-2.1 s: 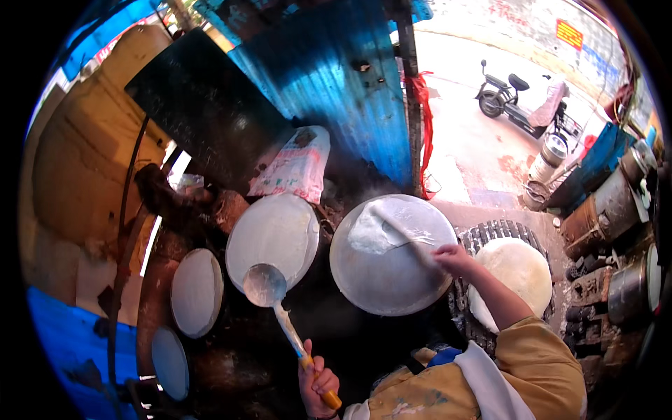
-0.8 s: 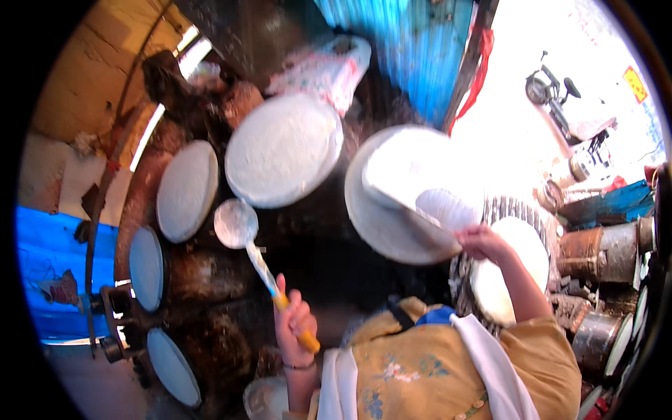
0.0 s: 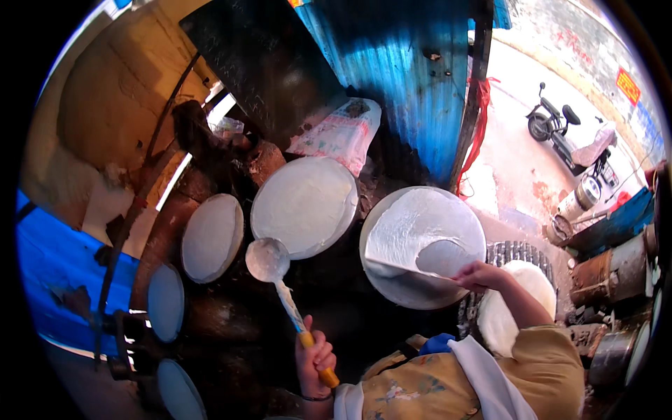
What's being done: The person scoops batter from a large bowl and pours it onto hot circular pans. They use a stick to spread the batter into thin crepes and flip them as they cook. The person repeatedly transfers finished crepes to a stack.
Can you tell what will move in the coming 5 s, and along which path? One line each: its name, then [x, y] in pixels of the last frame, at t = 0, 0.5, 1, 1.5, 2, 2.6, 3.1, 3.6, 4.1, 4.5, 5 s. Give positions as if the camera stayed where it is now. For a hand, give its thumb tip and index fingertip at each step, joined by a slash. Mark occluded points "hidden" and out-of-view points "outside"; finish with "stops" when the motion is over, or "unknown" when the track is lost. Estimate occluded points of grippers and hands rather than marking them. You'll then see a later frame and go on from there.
metal ladle with yellow handle: [287, 298] [316, 304] [297, 355] [275, 393] [292, 367] [351, 345] [363, 349] [417, 292] [410, 308] [382, 283] [315, 324]
long flat wooden spreading stick: [430, 275] [446, 286] [398, 287] [438, 311] [458, 301] [465, 294] [459, 296] [444, 312] [421, 297] [450, 254] [478, 260]
left hand: [320, 345]/[309, 319] [340, 354]/[335, 329] [319, 398]/[316, 373] [297, 418]/[292, 399] [313, 401]/[310, 379] [355, 391]/[360, 368] [366, 397]/[373, 373] [411, 339]/[415, 316] [429, 331]/[423, 335] [383, 297]/[387, 296] [313, 345]/[323, 341]
right hand: [458, 284]/[454, 281] [483, 287]/[478, 286] [415, 308]/[406, 300] [434, 323]/[435, 332] [455, 313]/[451, 309] [465, 287]/[464, 277] [456, 307]/[456, 297] [451, 324]/[445, 315] [426, 322]/[422, 312] [448, 296]/[453, 278] [482, 283]/[482, 278]

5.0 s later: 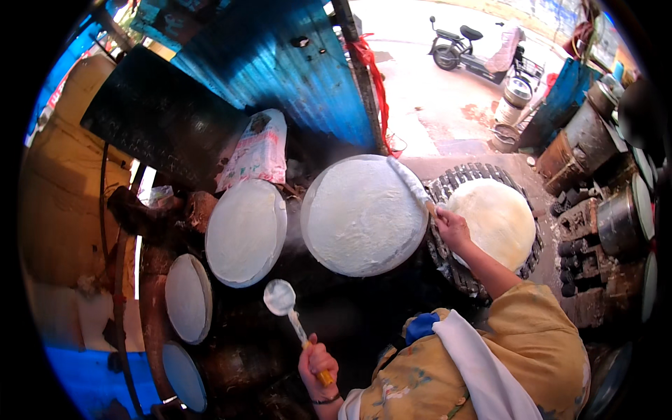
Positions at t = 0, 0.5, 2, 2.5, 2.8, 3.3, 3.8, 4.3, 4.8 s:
metal ladle with yellow handle: [297, 327] hidden [251, 330] [198, 388] [219, 380] [209, 365] [219, 332] [243, 288] [256, 291]
long flat wooden spreading stick: [424, 199] [396, 267] [391, 267] [313, 257] [300, 214] [229, 209] [343, 171] [491, 190] [465, 230]
thin round crepe: [245, 231] [245, 231] [245, 231] [245, 231] [244, 233] [219, 240] [302, 241] [491, 227] [496, 224]
left hand: [305, 346]/[311, 339] [250, 345]/[252, 355] [248, 349]/[247, 347] [233, 402]/[226, 395] [240, 393]/[235, 384] [228, 377]/[222, 368] [235, 349]/[233, 342] [248, 310]/[250, 307] [269, 311]/[270, 304]
right hand: [439, 218]/[438, 214] [405, 294]/[405, 284] [392, 284]/[392, 278] [328, 284]/[332, 289] [292, 225]/[299, 230] [241, 235]/[245, 236] [339, 213]/[342, 213] [499, 203]/[499, 206] [463, 237]/[467, 241]

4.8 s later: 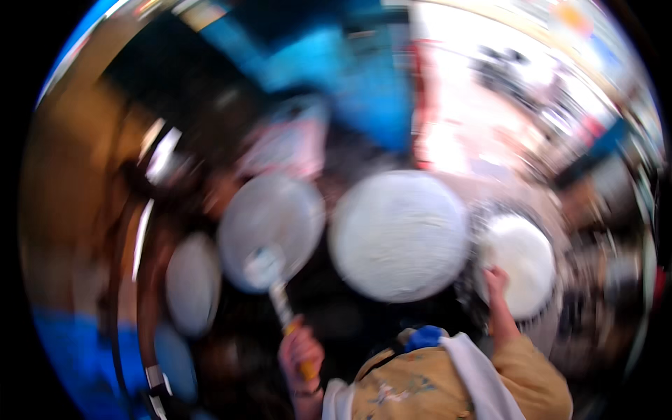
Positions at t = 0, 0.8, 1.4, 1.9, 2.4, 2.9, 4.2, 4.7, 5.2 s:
metal ladle with yellow handle: [281, 306] outside outside outside outside outside [268, 204] [238, 229] [233, 270]
long flat wooden spreading stick: [488, 265] [311, 395] [336, 409] outside outside outside [311, 240] [319, 272] [282, 244]
left hand: [292, 328]/[296, 322] outside outside outside outside outside [268, 235]/[269, 225] [244, 254]/[242, 242] [241, 300]/[242, 290]
right hand: [485, 270]/[488, 275] [333, 392]/[324, 388] [341, 402]/[339, 401] outside outside outside [314, 259]/[314, 251] [313, 259]/[313, 256] [284, 255]/[285, 248]

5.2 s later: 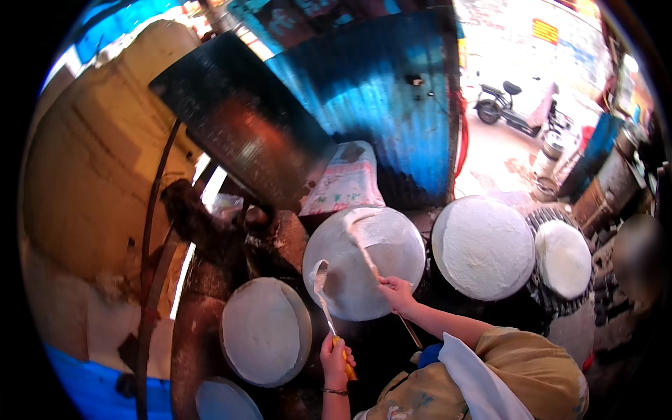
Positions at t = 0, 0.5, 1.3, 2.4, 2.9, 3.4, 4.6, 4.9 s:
metal ladle with yellow handle: [327, 311] [304, 350] [280, 359] [282, 359] [287, 367] [307, 343] [325, 407] [333, 396]
long flat wooden spreading stick: [378, 276] [372, 283] [379, 264] [369, 274] [390, 276] [400, 272] [377, 324] [416, 303]
left hand: [342, 341]/[337, 332] [328, 377]/[327, 380] [322, 391]/[312, 377] [330, 386]/[313, 371] [334, 390]/[319, 376] [346, 380]/[332, 361] outside/[352, 413] [370, 419]/[359, 403]
right hand: [383, 285]/[380, 280] [391, 289]/[388, 288] [408, 265]/[404, 265] [396, 267]/[394, 268] [415, 262]/[411, 264] [415, 268]/[409, 268] [383, 333]/[385, 338] [422, 310]/[419, 307]

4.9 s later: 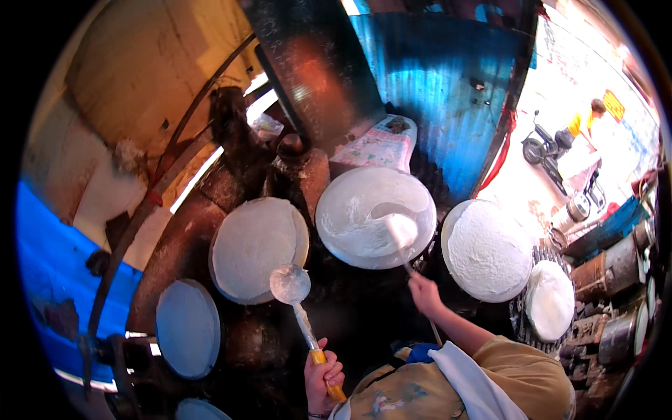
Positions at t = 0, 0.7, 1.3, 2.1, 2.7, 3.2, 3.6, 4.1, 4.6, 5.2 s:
metal ladle with yellow handle: [304, 324] [327, 312] [331, 278] [353, 251] [283, 278] [261, 367] [238, 364] [233, 362] [211, 376] [305, 299]
long flat wooden spreading stick: [412, 273] [401, 260] [420, 244] [376, 247] [365, 262] [419, 247] [380, 232] [292, 216] [282, 198] [584, 257]
thin round crepe: [257, 250] [257, 250] [257, 250] [257, 250] [257, 250] [257, 250] [257, 250] [251, 250] [233, 246] [525, 268]
left hand: [330, 362]/[325, 342] [341, 352]/[344, 334] [342, 333]/[345, 304] [362, 271]/[363, 268] [291, 293]/[298, 283] [284, 391]/[283, 378] [261, 387]/[259, 372] [260, 380]/[255, 365] [241, 394]/[233, 380] [312, 331]/[317, 317]
right hand: [415, 281]/[413, 278] [396, 268]/[397, 258] [417, 239]/[414, 235] [392, 267]/[383, 260] [395, 278]/[388, 264] [423, 249]/[422, 251] [400, 249]/[396, 238] [289, 235]/[297, 235] [277, 235]/[283, 239] [568, 267]/[570, 272]

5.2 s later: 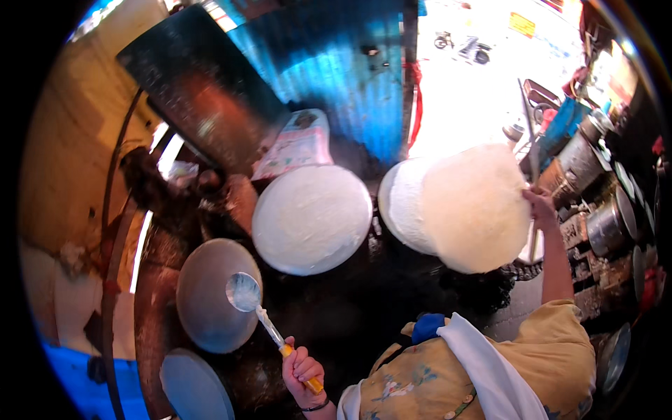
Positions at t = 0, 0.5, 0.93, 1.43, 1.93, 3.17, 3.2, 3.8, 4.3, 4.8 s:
metal ladle with yellow handle: [270, 327] [345, 245] [332, 287] outside outside outside outside [206, 336] [205, 273] [185, 311]
long flat wooden spreading stick: [536, 173] [502, 206] [497, 216] [345, 294] [373, 401] outside outside [247, 305] [261, 275] [231, 294]
thin round crepe: [476, 208] [527, 213] [516, 217] hidden hidden hidden hidden hidden hidden hidden
left hand: [290, 353]/[289, 339] [349, 272]/[360, 259] [350, 317]/[352, 296] outside [439, 417]/[435, 419] outside outside [233, 355]/[223, 343] [222, 293]/[215, 287] [200, 321]/[196, 316]
right hand: [522, 189]/[526, 193] [513, 225]/[514, 229] [489, 221]/[493, 224] [390, 293]/[383, 291] [399, 377]/[383, 382] outside outside [288, 319]/[276, 309] [267, 286]/[264, 280] [235, 299]/[235, 295]

